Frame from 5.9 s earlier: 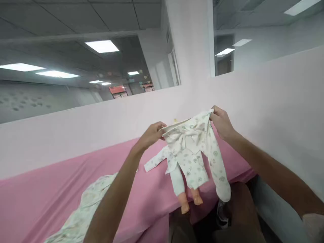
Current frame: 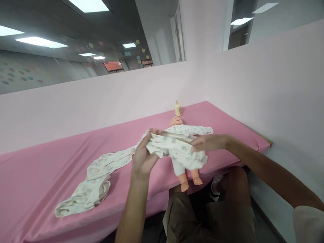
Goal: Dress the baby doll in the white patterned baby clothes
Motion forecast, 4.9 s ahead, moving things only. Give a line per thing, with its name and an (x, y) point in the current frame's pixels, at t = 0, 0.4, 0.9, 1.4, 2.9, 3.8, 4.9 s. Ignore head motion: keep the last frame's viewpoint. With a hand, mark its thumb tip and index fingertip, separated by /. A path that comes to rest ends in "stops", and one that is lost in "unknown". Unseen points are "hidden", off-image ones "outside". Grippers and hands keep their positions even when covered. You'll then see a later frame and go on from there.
white patterned baby pants: (175, 148) (180, 188) (197, 211) (205, 213) (191, 192) (190, 183) (186, 178)
left hand: (151, 133)/(152, 129) (161, 178)/(162, 174) (191, 220)/(190, 222) (187, 211)/(191, 202) (178, 183)/(180, 179) (173, 181)/(179, 174) (184, 181)/(181, 178)
right hand: (189, 150)/(189, 156) (190, 168)/(186, 167) (187, 180)/(187, 177) (186, 175)/(188, 175) (183, 185)/(182, 185) (182, 204)/(177, 197) (184, 171)/(183, 168)

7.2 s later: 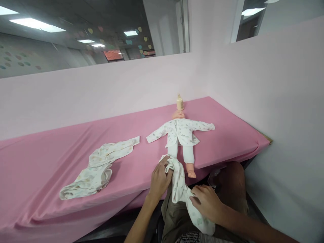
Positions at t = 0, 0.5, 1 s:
white patterned baby pants: (183, 189) (177, 173) (180, 181)
left hand: (168, 168)/(169, 161) (161, 170)/(165, 167) (179, 179)/(179, 171)
right hand: (194, 196)/(193, 198) (183, 189)/(181, 175) (183, 180)/(182, 181)

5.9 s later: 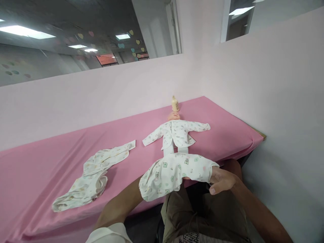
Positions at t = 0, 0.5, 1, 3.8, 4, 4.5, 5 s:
white patterned baby pants: (176, 171) (181, 172) (183, 167) (182, 173) (186, 168) (185, 170) (184, 170)
right hand: (208, 194)/(193, 173) (185, 179)/(183, 172) (200, 155)/(198, 153) (193, 155)/(185, 153) (195, 154)/(185, 155) (186, 159)/(188, 160) (186, 176)/(185, 167)

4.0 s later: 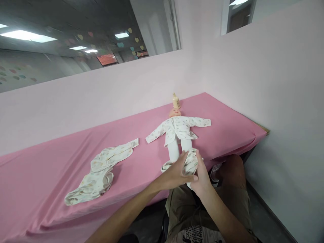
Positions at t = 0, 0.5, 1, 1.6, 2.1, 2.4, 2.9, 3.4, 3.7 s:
white patterned baby pants: (187, 164) (187, 166) (186, 166) (185, 167) (185, 164) (187, 163) (181, 159) (180, 160) (180, 162)
left hand: (196, 173)/(189, 151) (187, 160)/(190, 160) (183, 155)/(182, 160) (185, 155)/(187, 155) (188, 167)/(189, 155) (188, 166)/(189, 150) (181, 151)/(186, 146) (170, 155)/(171, 157) (168, 167)/(170, 165)
right hand: (196, 150)/(186, 151) (187, 155)/(189, 156) (188, 171)/(186, 162) (195, 168)/(195, 165) (198, 161)/(195, 158) (193, 166)/(192, 148) (192, 152)/(189, 145) (196, 148)/(193, 144) (192, 149)/(191, 149)

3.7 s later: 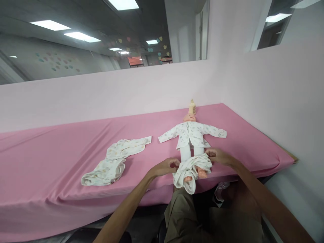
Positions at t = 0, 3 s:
white patterned baby pants: (191, 169) (194, 160)
left hand: (180, 171)/(181, 169) (178, 123)/(185, 125)
right hand: (206, 158)/(205, 158) (190, 142)/(185, 139)

